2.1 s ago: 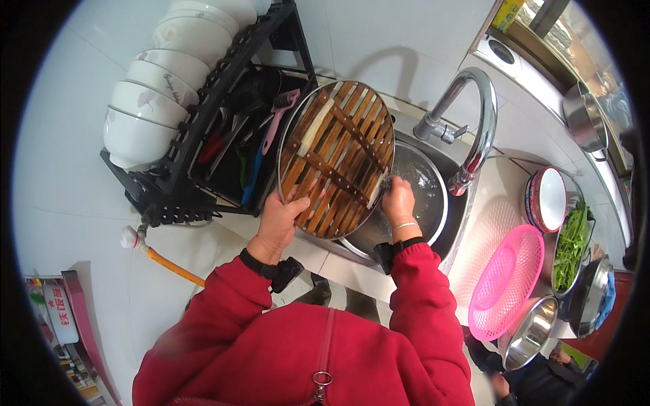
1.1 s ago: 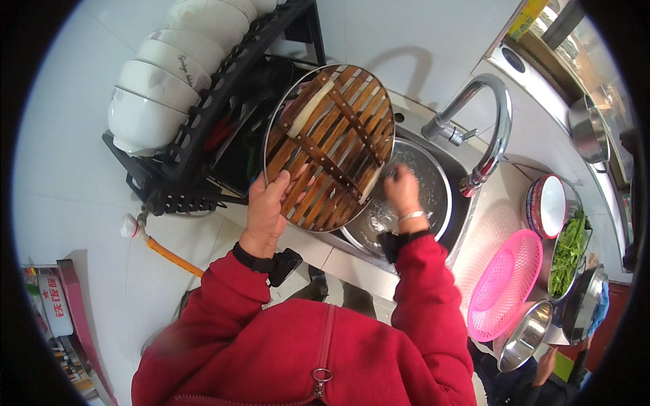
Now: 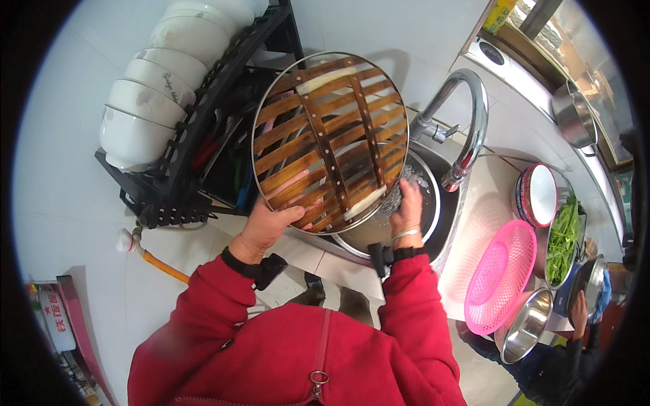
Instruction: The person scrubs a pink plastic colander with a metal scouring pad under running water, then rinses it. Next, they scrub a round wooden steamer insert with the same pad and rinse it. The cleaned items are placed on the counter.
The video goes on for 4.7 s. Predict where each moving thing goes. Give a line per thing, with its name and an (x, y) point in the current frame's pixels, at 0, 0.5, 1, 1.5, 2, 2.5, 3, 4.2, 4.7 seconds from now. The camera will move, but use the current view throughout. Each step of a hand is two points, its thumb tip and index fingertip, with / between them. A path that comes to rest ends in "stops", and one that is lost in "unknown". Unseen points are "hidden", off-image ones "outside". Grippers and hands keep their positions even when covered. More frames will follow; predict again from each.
round wooden steamer insert: (330, 143) (310, 137) (323, 132) (322, 120) (336, 131) (339, 132) (326, 135) (298, 148) (306, 156)
metal scouring pad: (392, 199) (386, 198) (382, 206) (363, 197) (396, 180) (389, 198) (382, 216) hidden (372, 159)
left hand: (304, 213)/(306, 176) (280, 197)/(278, 159) (299, 192)/(295, 157) (323, 189)/(311, 155) (268, 171)/(288, 155) (306, 217)/(320, 204) (298, 211)/(304, 182) (287, 208)/(282, 175) (286, 227)/(288, 184)
right hand: (400, 181)/(401, 172) (391, 175)/(386, 172) (398, 178)/(392, 177) (375, 187)/(375, 180) (391, 176)/(391, 168) (371, 209)/(381, 190) (394, 189)/(396, 184) (383, 213)/(382, 208) (370, 172)/(373, 156)

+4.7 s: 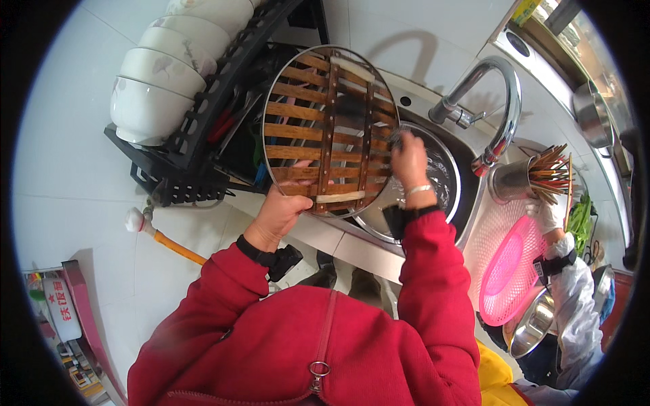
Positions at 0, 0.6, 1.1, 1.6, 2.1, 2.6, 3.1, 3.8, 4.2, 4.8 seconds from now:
round wooden steamer insert: (331, 132) (315, 127) (330, 107) (356, 119) (355, 134) (361, 120) (367, 109) (349, 111) (388, 166) (389, 195)
metal scouring pad: (396, 140) (381, 180) (398, 195) (394, 159) (433, 160) (413, 185) (400, 198) (392, 201) (374, 205) hidden
left hand: (309, 205)/(311, 160) (298, 194)/(298, 153) (324, 165)/(316, 129) (338, 182)/(336, 141) (322, 192)/(323, 147) (349, 183)/(342, 141) (361, 186)/(356, 146) (348, 172)/(344, 144) (328, 207)/(343, 186) (319, 194)/(320, 166)
right hand: (393, 152)/(397, 137) (386, 175)/(389, 163) (402, 197)/(399, 189) (390, 169)/(396, 155) (425, 150)/(430, 147) (420, 177)/(418, 173) (406, 180)/(409, 167) (400, 182)/(400, 172) (446, 181)/(429, 175) (447, 240)/(448, 209)

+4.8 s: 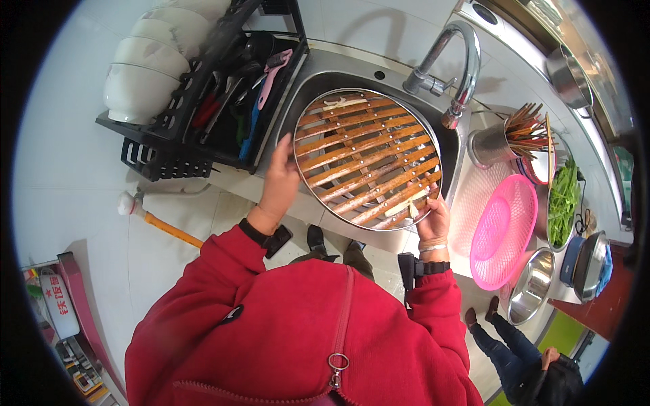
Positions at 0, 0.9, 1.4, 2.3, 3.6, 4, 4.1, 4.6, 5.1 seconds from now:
round wooden steamer insert: (368, 159) (292, 134) (259, 164) (315, 201) (288, 132) (356, 124) (353, 129) (356, 135) (355, 141)
metal scouring pad: hidden hidden hidden (357, 181) (381, 145) (335, 126) (368, 107) (326, 134) (352, 102)
left hand: (300, 162)/(298, 136) (234, 174)/(254, 129) (213, 232)/(219, 194) (231, 229)/(280, 198) (261, 178)/(260, 145) (323, 171)/(327, 130) (323, 177)/(328, 135) (322, 179)/(327, 143) (322, 186)/(334, 148)
right hand: (430, 202)/(428, 173) (406, 156)/(409, 144) (351, 139)/(350, 121) (376, 184)/(360, 172) (389, 149)/(392, 149) (348, 141)/(346, 114) (372, 123)/(372, 101) (346, 143)/(343, 123) (369, 109)/(360, 93)

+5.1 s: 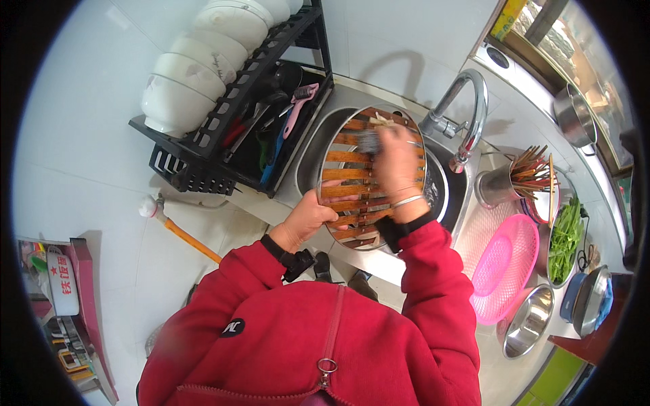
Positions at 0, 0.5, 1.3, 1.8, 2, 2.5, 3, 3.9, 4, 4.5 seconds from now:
round wooden steamer insert: (370, 178) (346, 166) (348, 171) (334, 163) (332, 156) (356, 163) (371, 169) (343, 140) (354, 142) (372, 150)
metal scouring pad: (370, 141) (402, 146) (384, 124) (404, 163) (396, 190) (381, 176) (398, 129) (409, 170) (384, 155) (343, 153)
left hand: (336, 217)/(350, 182) (314, 206)/(320, 168) (314, 200)/(320, 175) (297, 192)/(301, 166) (297, 183)/(300, 162) (335, 183)/(336, 162) (342, 175)/(354, 164) (315, 163)/(318, 145) (329, 165)/(332, 147) (334, 184)/(344, 153)
right hand: (385, 149)/(378, 133) (403, 156)/(407, 147) (391, 141)/(390, 123) (405, 168)/(405, 161) (401, 192)/(398, 185) (384, 181)/(388, 167) (379, 143)/(378, 118) (409, 179)/(406, 164) (386, 169)/(386, 148) (360, 162)/(352, 144)

